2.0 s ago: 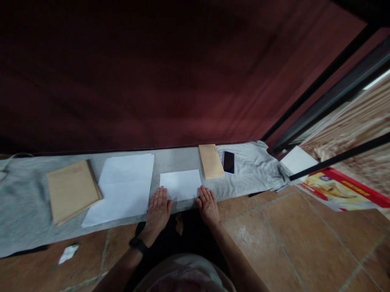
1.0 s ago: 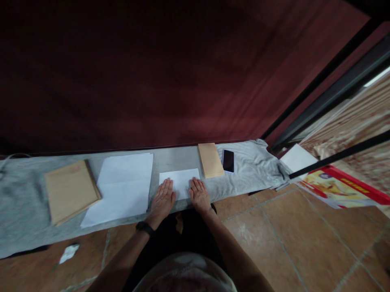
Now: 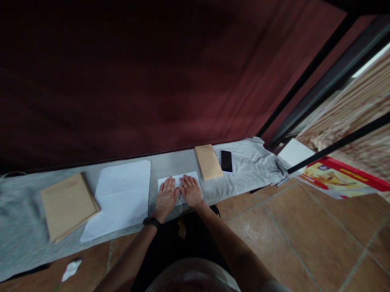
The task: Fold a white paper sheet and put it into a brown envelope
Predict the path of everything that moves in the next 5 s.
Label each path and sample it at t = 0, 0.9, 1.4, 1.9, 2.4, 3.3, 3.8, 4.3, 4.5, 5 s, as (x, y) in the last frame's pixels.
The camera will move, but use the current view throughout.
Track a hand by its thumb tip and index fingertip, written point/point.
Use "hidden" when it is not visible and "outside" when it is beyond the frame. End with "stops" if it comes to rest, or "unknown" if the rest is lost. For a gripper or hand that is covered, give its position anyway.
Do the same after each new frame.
folded white paper sheet: (179, 187) (176, 190) (170, 175) (177, 191) (178, 195) (177, 188) stops
left hand: (176, 191)/(174, 180) (163, 194)/(160, 192) (156, 184)/(156, 183) (174, 210)/(179, 206) (164, 220)/(175, 209) (166, 202)/(166, 203) (165, 192)/(165, 194) (164, 188)/(163, 190) stops
right hand: (181, 188)/(181, 180) (185, 186)/(186, 177) (191, 183)/(191, 175) (197, 200)/(193, 183) (198, 210)/(186, 202) (192, 196)/(191, 198) (190, 187)/(191, 188) (189, 183)/(192, 185) stops

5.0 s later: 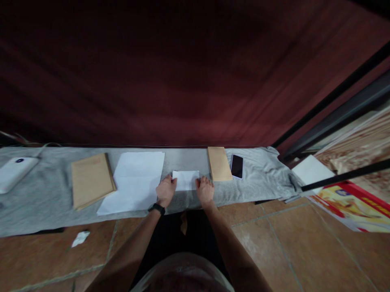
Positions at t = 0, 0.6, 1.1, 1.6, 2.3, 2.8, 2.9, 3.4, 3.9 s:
left hand: (175, 179)/(172, 181) (175, 179)/(172, 180) (185, 197)/(184, 187) (187, 204)/(180, 189) (186, 204)/(180, 189) (183, 202)/(180, 189) (183, 200)/(181, 187) (186, 189)/(184, 179) (183, 186)/(182, 175)
right hand: (198, 181)/(200, 180) (183, 198)/(182, 187) (184, 198)/(183, 187) (186, 197)/(186, 186) (195, 194)/(196, 183) (184, 193)/(184, 184) (185, 193)/(184, 184) (187, 192)/(185, 182) (188, 191)/(189, 181)

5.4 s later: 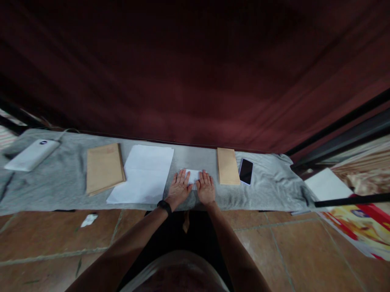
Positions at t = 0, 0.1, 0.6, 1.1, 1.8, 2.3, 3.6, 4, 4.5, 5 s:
folded white paper sheet: (193, 178) (192, 179) (194, 179) (192, 177) (193, 179) (193, 176) (192, 179) (195, 173) (196, 186) (197, 186)
left hand: (191, 186)/(189, 173) (191, 185)/(189, 173) (191, 185)/(189, 173) (198, 187)/(199, 176) (190, 182)/(188, 171) (188, 182)/(189, 171) (184, 176)/(182, 175) (186, 180)/(188, 179) (192, 193)/(192, 183) (186, 186)/(181, 187)
right hand: (198, 182)/(200, 173) (198, 182)/(200, 173) (201, 182)/(204, 173) (201, 182)/(203, 173) (198, 181)/(201, 172) (192, 181)/(193, 173) (203, 182)/(205, 174) (216, 179)/(205, 178) (203, 189)/(201, 189) (209, 179)/(206, 174)

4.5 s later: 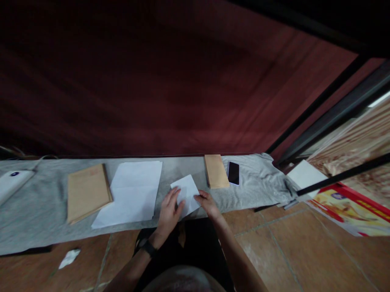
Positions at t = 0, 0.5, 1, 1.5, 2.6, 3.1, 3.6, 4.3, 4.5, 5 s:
left hand: (183, 202)/(182, 192) (177, 196)/(172, 198) (178, 197)/(178, 199) (179, 201)/(174, 202) (190, 215)/(186, 200) (184, 216)/(179, 201) (176, 217)/(180, 202) (184, 217)/(179, 202) (189, 214)/(186, 199) (192, 208)/(188, 195)
right hand: (193, 196)/(192, 196) (198, 186)/(195, 181) (184, 210)/(183, 198) (194, 209)/(194, 197) (199, 209)/(199, 197) (198, 209)/(199, 197) (179, 214)/(179, 202) (196, 211)/(197, 199) stops

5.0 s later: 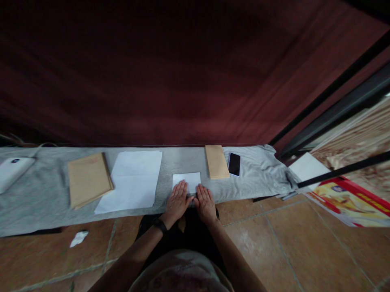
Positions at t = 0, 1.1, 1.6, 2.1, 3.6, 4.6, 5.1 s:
left hand: (192, 197)/(187, 184) (182, 197)/(177, 184) (185, 195)/(180, 183) (192, 190)/(189, 179) (182, 190)/(181, 178) (188, 187)/(185, 176) (181, 187)/(176, 177)
right hand: (195, 200)/(197, 188) (186, 191)/(186, 181) (194, 191)/(196, 181) (194, 191)/(196, 181) (193, 184)/(195, 175) stops

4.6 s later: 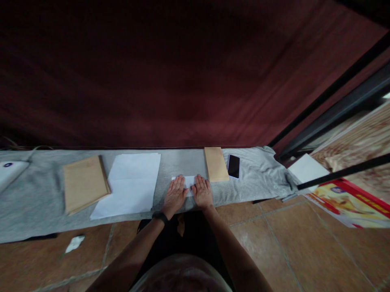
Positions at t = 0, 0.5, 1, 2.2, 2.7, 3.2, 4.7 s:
left hand: (187, 190)/(184, 179) (180, 190)/(175, 179) (179, 191)/(175, 179) (194, 198)/(188, 181) (180, 187)/(182, 182) (178, 188)/(178, 185) (186, 210)/(183, 193)
right hand: (193, 187)/(195, 178) (193, 187)/(195, 178) (192, 182)/(192, 175) (195, 180)/(195, 181) (196, 180)/(194, 177) (200, 186)/(202, 181) (191, 202)/(190, 190)

